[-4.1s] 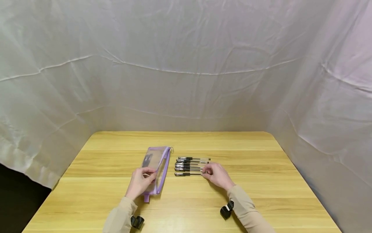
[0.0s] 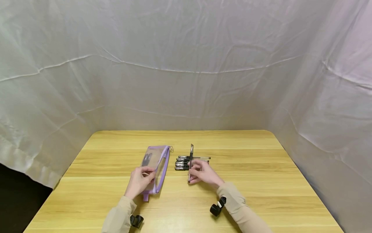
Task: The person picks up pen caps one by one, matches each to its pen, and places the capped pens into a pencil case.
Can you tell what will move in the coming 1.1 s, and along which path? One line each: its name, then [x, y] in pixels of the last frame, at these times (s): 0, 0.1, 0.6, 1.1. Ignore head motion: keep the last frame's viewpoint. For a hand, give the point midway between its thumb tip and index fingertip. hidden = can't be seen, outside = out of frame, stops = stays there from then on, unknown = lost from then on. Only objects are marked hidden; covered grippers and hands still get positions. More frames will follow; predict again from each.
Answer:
black capped gel pen: [190, 164] [189, 164] [178, 166] [162, 171]
right hand: [189, 169] [188, 169] [177, 169] [166, 169]

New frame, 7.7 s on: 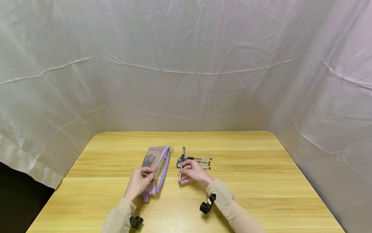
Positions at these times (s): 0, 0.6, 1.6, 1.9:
black capped gel pen: [181, 166] [179, 167] [170, 169] [161, 172]
right hand: [181, 169] [179, 169] [169, 171] [165, 170]

